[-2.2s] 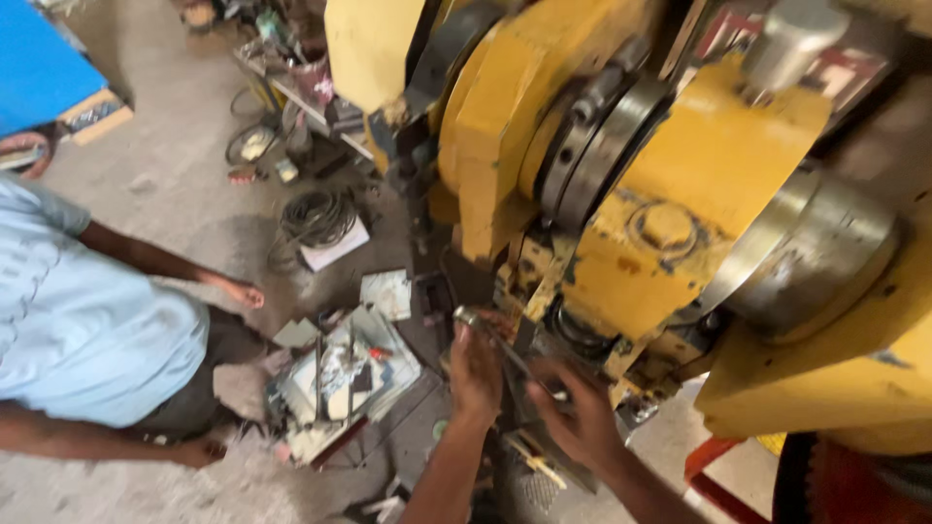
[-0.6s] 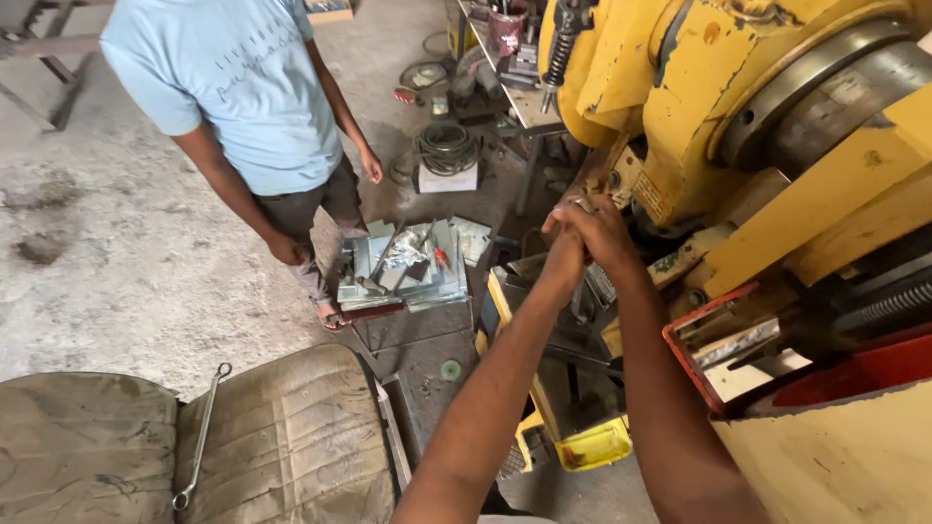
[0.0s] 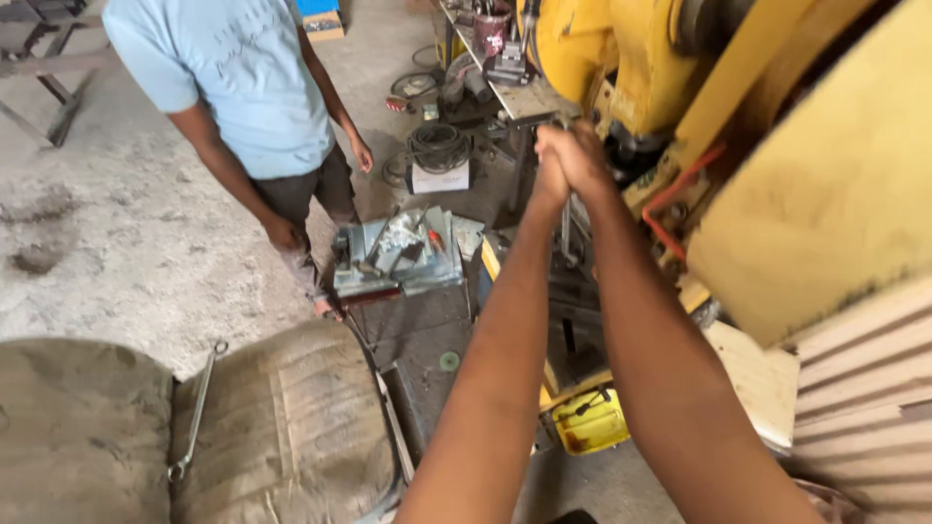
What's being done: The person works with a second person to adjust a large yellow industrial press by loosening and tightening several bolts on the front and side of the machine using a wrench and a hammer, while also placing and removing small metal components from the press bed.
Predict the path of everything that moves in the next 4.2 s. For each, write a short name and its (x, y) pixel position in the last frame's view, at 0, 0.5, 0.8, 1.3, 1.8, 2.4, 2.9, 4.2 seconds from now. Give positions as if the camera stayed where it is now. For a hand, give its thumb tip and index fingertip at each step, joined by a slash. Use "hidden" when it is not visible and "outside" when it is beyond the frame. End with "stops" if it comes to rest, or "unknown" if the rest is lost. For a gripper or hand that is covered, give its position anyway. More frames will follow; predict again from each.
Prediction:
steel ring wrench: (565, 218) (590, 214) (584, 214) (517, 155) (503, 172) (530, 137) (528, 182) (594, 227)
left hand: (552, 145)/(582, 154) (601, 232)/(606, 228) (574, 258)/(572, 264) (520, 235)/(519, 230) (524, 258)/(529, 247) (531, 211)/(537, 201) (528, 132)/(542, 129) (584, 175)/(593, 179)
right hand: (546, 140)/(546, 151) (579, 218)/(583, 216) (573, 211)/(570, 235) (522, 127)/(531, 152) (488, 168)/(498, 187) (530, 137)/(530, 156) (528, 113)/(521, 137) (570, 179)/(576, 172)

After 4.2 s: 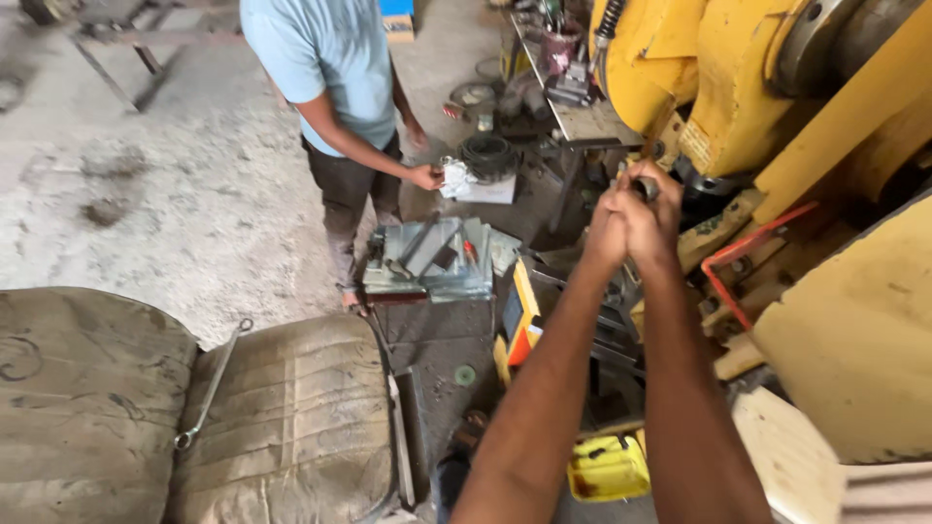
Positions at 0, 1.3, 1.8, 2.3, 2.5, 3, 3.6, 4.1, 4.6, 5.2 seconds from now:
steel ring wrench: (633, 255) (601, 55) (525, 140) (394, 164) (414, 167) (430, 177) (449, 175) stops
steel clamp plate with bolt: hidden hidden hidden hidden hidden hidden (649, 411) (631, 401) (646, 408) (663, 434)
left hand: (632, 198)/(640, 204) (589, 252)/(590, 257) (556, 232)/(558, 244) (416, 225)/(414, 226) (414, 227)/(412, 220) (417, 234)/(421, 214) (456, 263)/(458, 248) (499, 348)/(511, 341) (486, 355)/(500, 354) (476, 320)/(488, 314)
right hand: (616, 200)/(624, 193) (624, 241)/(625, 235) (537, 386)/(542, 382) (495, 433)/(499, 435) (481, 422)/(487, 420) (527, 429)/(542, 428) (611, 395)/(642, 407) (607, 394)/(648, 402) (619, 390)/(652, 418) (632, 407)/(647, 434)

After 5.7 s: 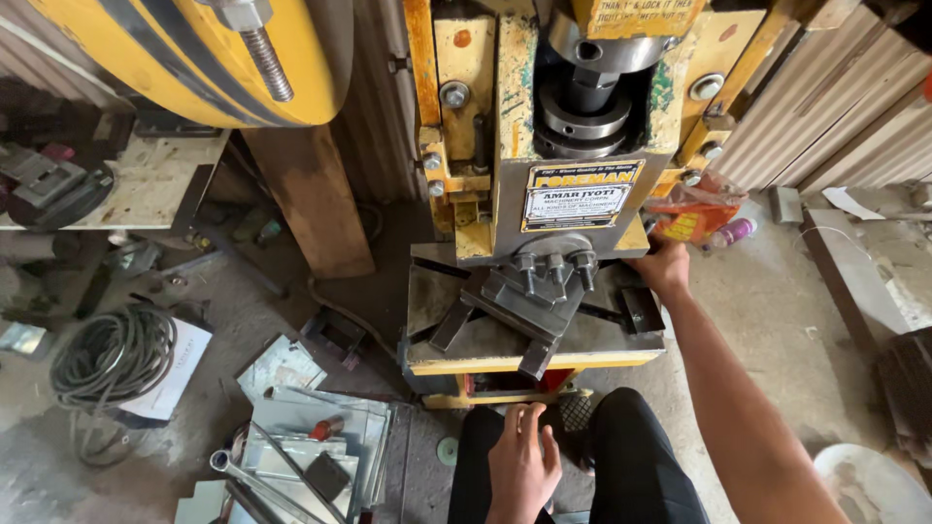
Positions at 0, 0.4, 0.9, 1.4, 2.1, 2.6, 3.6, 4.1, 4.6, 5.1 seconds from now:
steel clamp plate with bolt: (650, 245) (646, 238) (642, 251) (640, 263) (639, 270) (635, 276) (620, 282) hidden hidden hidden
dark steel spacer block: (641, 309) (641, 309) (641, 309) (641, 309) (641, 309) (641, 309) (641, 309) (641, 309) (648, 319) (642, 283)
left hand: (546, 431)/(539, 410) (627, 314)/(614, 294) (630, 259)/(629, 258) (633, 260)/(633, 257) (634, 268)/(631, 262) (640, 278)/(632, 261) (617, 331)/(613, 295) (623, 299)/(616, 268) (608, 292)/(602, 266) (606, 297)/(605, 269)
right hand: (624, 253)/(634, 241) (627, 248)/(644, 230) (637, 246)/(640, 229) (627, 250)/(623, 221) (634, 240)/(639, 222) (621, 265)/(639, 252) (616, 274)/(616, 252) (623, 268)/(628, 250) (644, 317)/(655, 262) (621, 291)/(652, 266)

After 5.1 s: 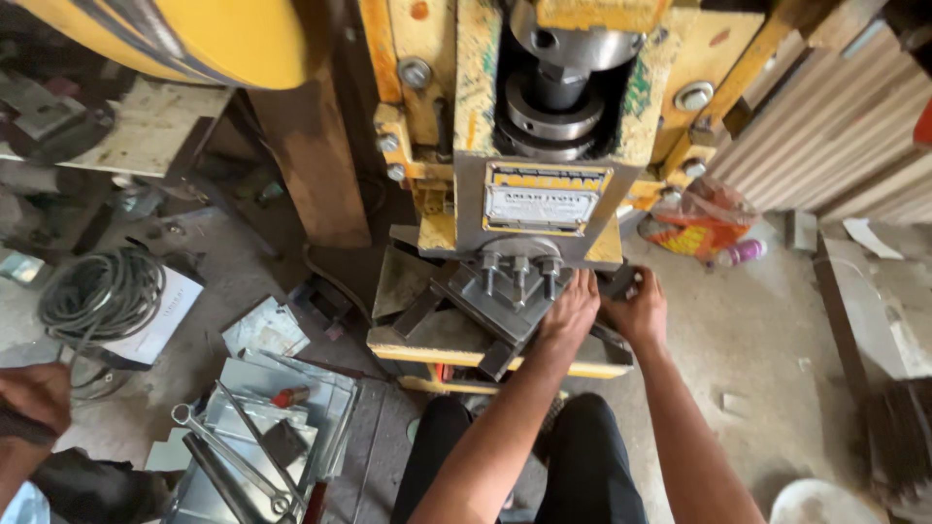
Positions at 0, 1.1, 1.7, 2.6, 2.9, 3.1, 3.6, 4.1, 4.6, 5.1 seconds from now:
left hand: (581, 294)/(584, 264) (588, 301)/(585, 283) (589, 306)/(586, 290) (596, 302)/(590, 294) (599, 303)/(609, 275) (605, 302)/(619, 272) (607, 303)/(617, 273) (594, 301)/(617, 275) (595, 300)/(598, 272) (597, 302)/(597, 276)
right hand: (598, 289)/(633, 268) (602, 286)/(622, 246) (606, 278)/(615, 246) (608, 294)/(633, 250) (627, 259)/(638, 215) (618, 250)/(617, 222) (612, 253)/(617, 219) (626, 272)/(632, 222) (612, 298)/(625, 248) (612, 288)/(628, 243)

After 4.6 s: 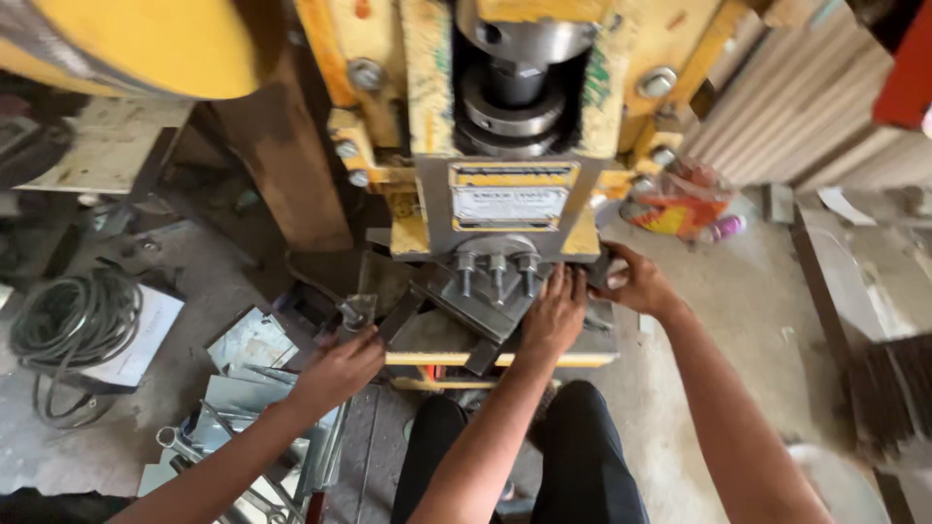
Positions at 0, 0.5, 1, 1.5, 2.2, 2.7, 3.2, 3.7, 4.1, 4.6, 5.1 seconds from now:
right hand: (595, 293)/(606, 242) (594, 284)/(608, 238) (592, 268)/(606, 241) (591, 264)/(593, 228) (602, 290)/(617, 254) (599, 292)/(615, 255) (598, 288)/(619, 250) (597, 280)/(614, 247) (602, 268)/(616, 233) (605, 251)/(604, 230) (593, 251)/(595, 222)

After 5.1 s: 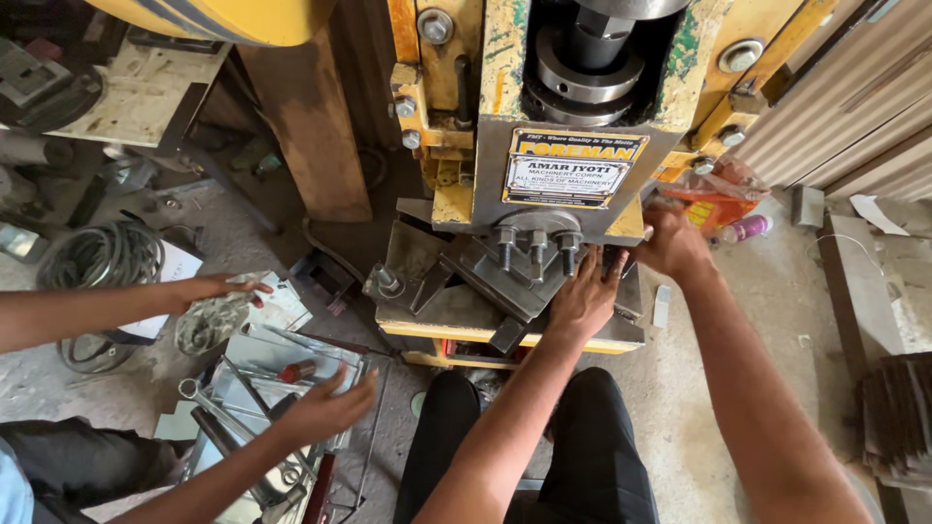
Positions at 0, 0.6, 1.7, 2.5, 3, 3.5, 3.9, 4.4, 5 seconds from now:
steel clamp plate with bolt: (386, 282) (386, 282) (393, 305) (415, 291) (411, 290) (411, 288) (405, 289) (397, 288) (406, 287)
dark steel spacer block: hidden (291, 412) (291, 412) hidden hidden (399, 291) (403, 282) (396, 286) (408, 285)
left hand: (605, 285)/(625, 250) (619, 283)/(627, 243) (443, 317)/(413, 285) (413, 266)/(423, 268) (408, 277)/(417, 278) (413, 294)/(394, 281) (419, 294)/(397, 251) (408, 293)/(388, 260) (415, 297)/(392, 261)
right hand: (626, 241)/(630, 211) (624, 240)/(623, 220) (393, 295)/(383, 271) (411, 317)/(432, 282) (423, 317)/(444, 284) (421, 314)/(445, 284) (421, 309)/(441, 280) stops

